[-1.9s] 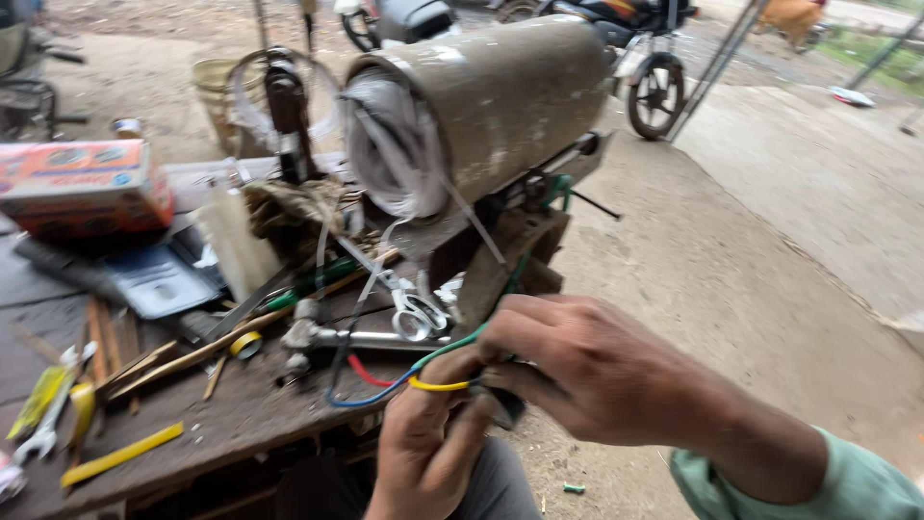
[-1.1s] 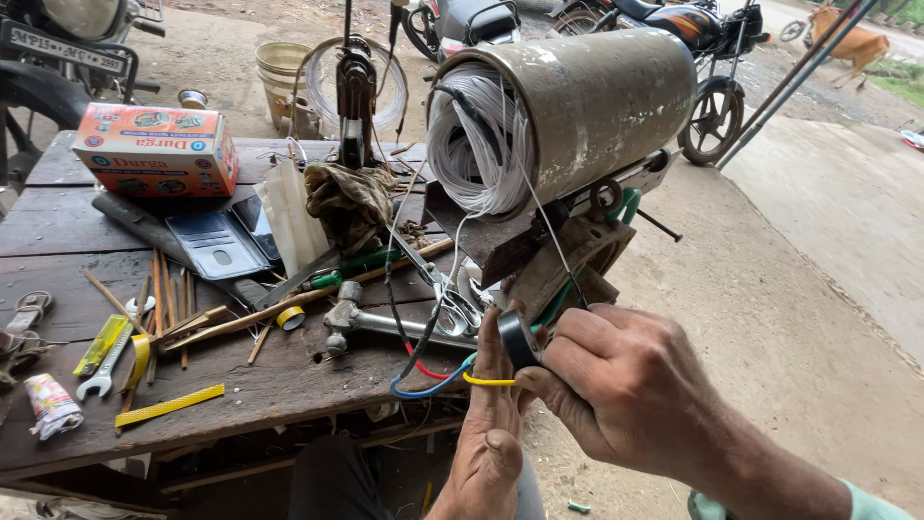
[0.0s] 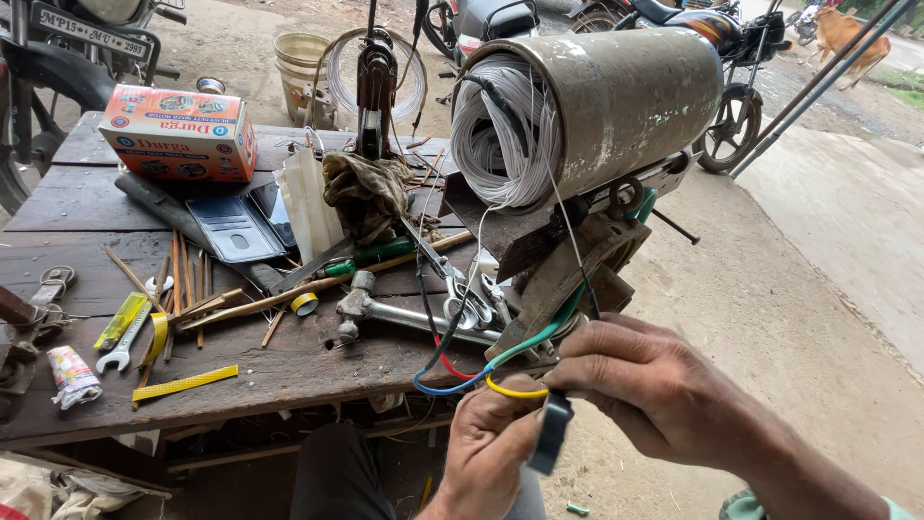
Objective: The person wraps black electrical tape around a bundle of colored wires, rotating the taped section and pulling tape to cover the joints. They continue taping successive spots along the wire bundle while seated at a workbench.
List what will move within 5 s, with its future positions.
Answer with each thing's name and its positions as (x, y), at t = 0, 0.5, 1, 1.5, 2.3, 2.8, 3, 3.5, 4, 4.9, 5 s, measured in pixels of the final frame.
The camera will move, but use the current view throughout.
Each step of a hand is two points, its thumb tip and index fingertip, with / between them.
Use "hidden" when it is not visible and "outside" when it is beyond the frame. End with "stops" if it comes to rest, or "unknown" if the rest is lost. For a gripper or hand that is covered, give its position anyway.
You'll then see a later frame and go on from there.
black electrical tape roll: (550, 433) (543, 340) (544, 436) (522, 448) (459, 399) (434, 380) (427, 374) (403, 361) stops
yellow-backed black tape strip: (185, 383) (185, 383) (185, 383) (185, 383) (185, 383) (185, 383) (185, 383) (185, 383) (190, 378) (267, 380) (335, 395)
bundle of colored wires: (484, 374) (482, 374) (486, 378) (498, 370) (494, 341) (475, 367) stops
left hand: (542, 413)/(554, 401) (556, 428)/(515, 322) (558, 461)/(551, 440) (543, 443)/(504, 383) (493, 373)/(497, 368) (510, 409)/(506, 385) (528, 408)/(521, 384) (241, 382)/(237, 378) (148, 393)/(155, 366) (272, 413)/(272, 393) (336, 441)/(333, 425)
right hand: (569, 398)/(552, 378) (545, 376)/(584, 375) (590, 372)/(600, 348) (540, 412)/(523, 376) (512, 470)/(493, 454) (462, 406)/(453, 383) (466, 362)/(440, 351) (412, 362)/(422, 347) (383, 451)/(387, 436) (385, 448)/(382, 422) (390, 442)/(381, 409)

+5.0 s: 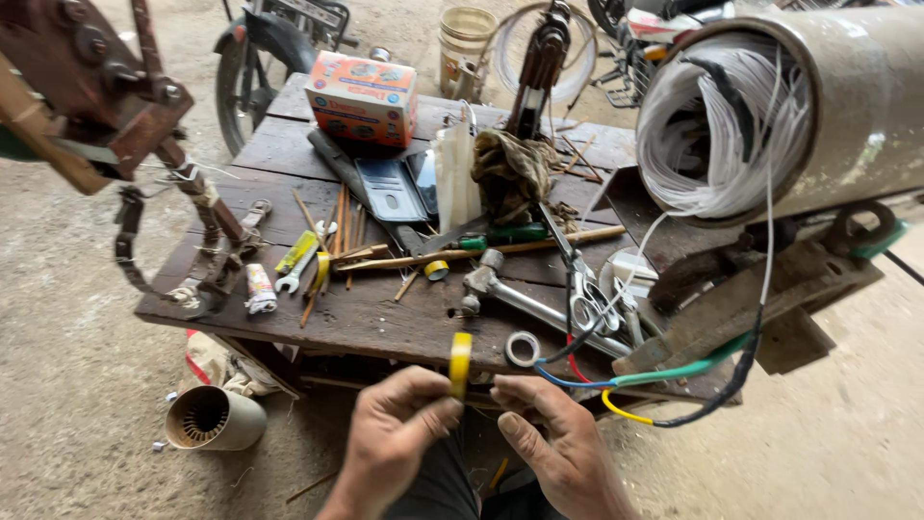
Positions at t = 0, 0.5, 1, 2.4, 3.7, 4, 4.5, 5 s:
yellow-backed black tape strip: (459, 364) (530, 434) (542, 437) (550, 459) (564, 457) (564, 456) (563, 458) (549, 458)
left hand: (452, 406)/(453, 391) (534, 478)/(536, 460) (538, 449)/(538, 439) (532, 468)/(541, 468) stops
right hand: (504, 424)/(499, 389) (545, 444)/(541, 424) (553, 447)/(546, 433) (558, 459)/(553, 445) (551, 464)/(556, 456) stops

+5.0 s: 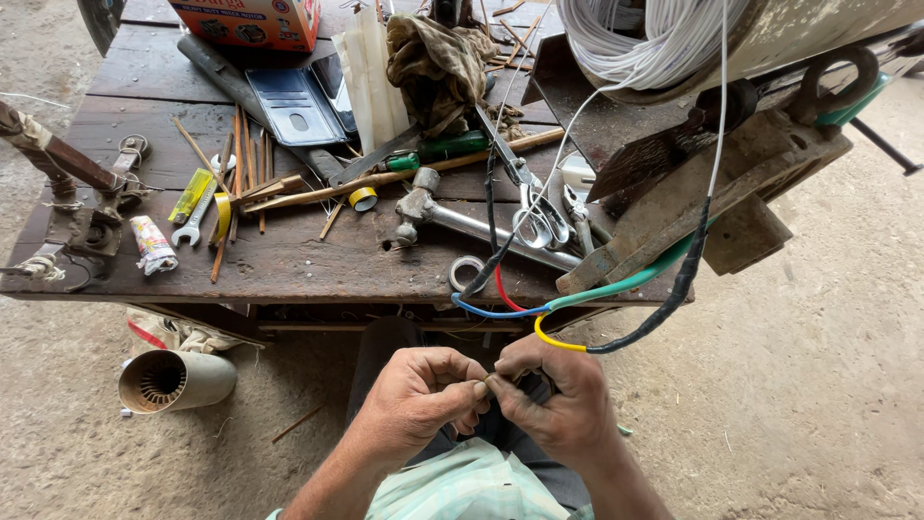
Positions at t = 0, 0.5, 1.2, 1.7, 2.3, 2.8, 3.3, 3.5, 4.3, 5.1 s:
yellow-backed black tape strip: (494, 380) (505, 377) (490, 380) (478, 374) (484, 384) (513, 381) hidden hidden hidden (655, 316)
left hand: (482, 387)/(488, 387) (481, 386)/(487, 386) (477, 384)/(480, 387) (473, 382)/(468, 384) (472, 393)/(467, 393) (450, 412)/(481, 378) (471, 406)/(470, 380) (480, 417)/(479, 388) (481, 402)/(472, 369) (491, 342)/(496, 316)
right hand: (494, 386)/(505, 372) (495, 381)/(502, 356) (488, 383)/(501, 354) (491, 386)/(487, 370) (495, 393)/(494, 382) (630, 343)/(625, 339) (530, 436)/(546, 364) (469, 434)/(513, 350) (605, 439)/(592, 427) (669, 328)/(630, 320)

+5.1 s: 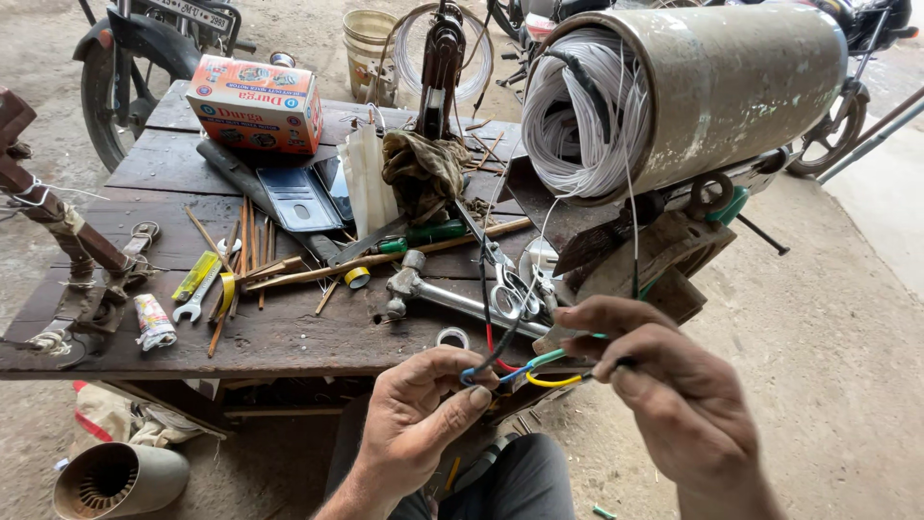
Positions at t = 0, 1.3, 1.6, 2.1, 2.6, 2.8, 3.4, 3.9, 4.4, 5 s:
yellow-backed black tape strip: (614, 365) hidden (650, 442) (736, 290) (725, 320) (710, 316) (613, 400) (612, 413) (613, 417) (578, 435)
bundle of colored wires: (525, 370) (591, 412) (579, 422) (583, 391) (575, 380) (574, 388) (555, 396) (573, 404) (578, 404) (586, 400)
cylindrical motor stator with white windings: (679, 98) (672, 135) stops
left hand: (483, 399)/(486, 376) (540, 455)/(552, 430) (553, 456)/(562, 442) (533, 370)/(534, 369) (519, 337)/(523, 337) (510, 356)/(514, 355) (534, 406)/(537, 364) (547, 418)/(556, 367) (556, 419)/(571, 393) (552, 410)/(558, 394)
right hand: (625, 374)/(596, 370) (676, 381)/(658, 373) (664, 458)/(635, 461) (749, 310)/(703, 328) (742, 341)/(694, 357) (717, 331)/(680, 338) (573, 396)/(563, 394) (580, 410)/(571, 399) (580, 416)/(578, 407) (579, 474)/(585, 471)

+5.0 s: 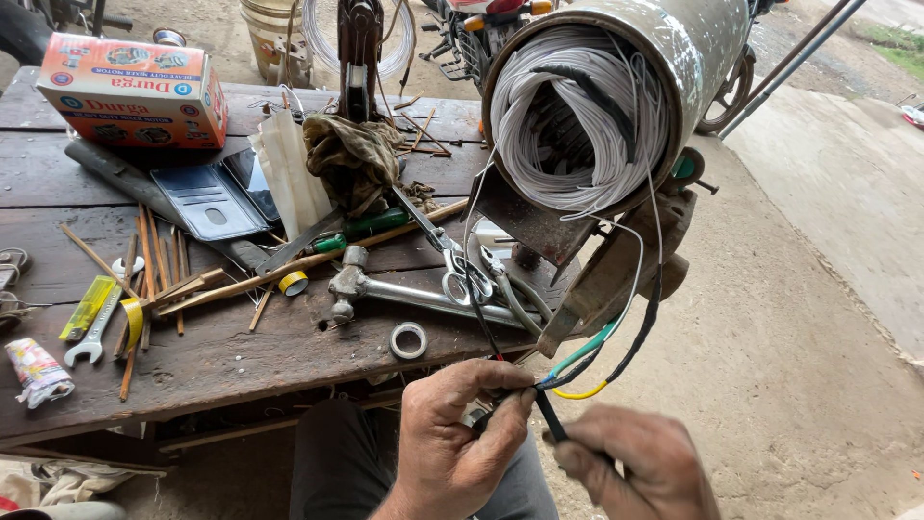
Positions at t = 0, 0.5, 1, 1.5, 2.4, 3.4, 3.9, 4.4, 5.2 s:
yellow-backed black tape strip: (552, 416) hidden hidden hidden (566, 416) (560, 368) (549, 394) (566, 439) (552, 394)
bundle of colored wires: (554, 380) (511, 371) (554, 393) (563, 390) (558, 389) (548, 397) (564, 387) stops
left hand: (524, 397)/(527, 379) (536, 408)/(531, 397) (535, 398)/(534, 369) (545, 416)/(556, 399) (528, 411)/(535, 391) (560, 427)/(551, 422) (554, 418)/(558, 396) (533, 400)/(541, 381) (542, 415)/(553, 397)
right hand: (556, 454)/(561, 449) (526, 417)/(537, 415) (515, 353)/(536, 354) (625, 343)/(620, 316) (561, 460)/(591, 373) (560, 329)/(556, 318) (591, 373)/(530, 341) (566, 464)/(556, 442) (537, 349)/(514, 327)

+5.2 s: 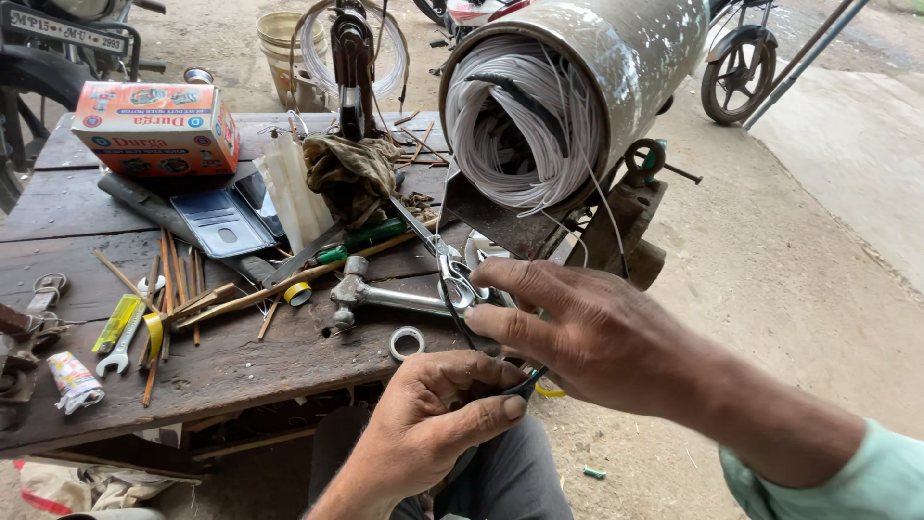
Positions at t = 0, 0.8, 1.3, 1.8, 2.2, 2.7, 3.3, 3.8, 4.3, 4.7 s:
yellow-backed black tape strip: (523, 386) (473, 334) (467, 333) (461, 332) (473, 352) (491, 378) (515, 415) (464, 323) (486, 376) (511, 385)
bundle of colored wires: (531, 380) (486, 365) (549, 351) (498, 361) (522, 375) (513, 379) (505, 377) (494, 366) (499, 379) (480, 359)
left hand: (512, 405)/(526, 389) (513, 383)/(510, 361) (491, 388)/(507, 376) (505, 377)/(501, 357) (500, 395)/(513, 374) (473, 383)/(488, 367) (473, 385)/(483, 369) (504, 381)/(503, 356) (478, 389)/(490, 370) (477, 377)/(466, 365)
right hand: (509, 343)/(478, 322) (503, 333)/(507, 325) (504, 390)/(492, 373) (500, 335)/(510, 325) (490, 346)/(469, 322) (520, 369)/(509, 356) (516, 431)/(508, 420) (497, 322)/(502, 317) (475, 346)/(456, 325) (495, 369)/(478, 353)

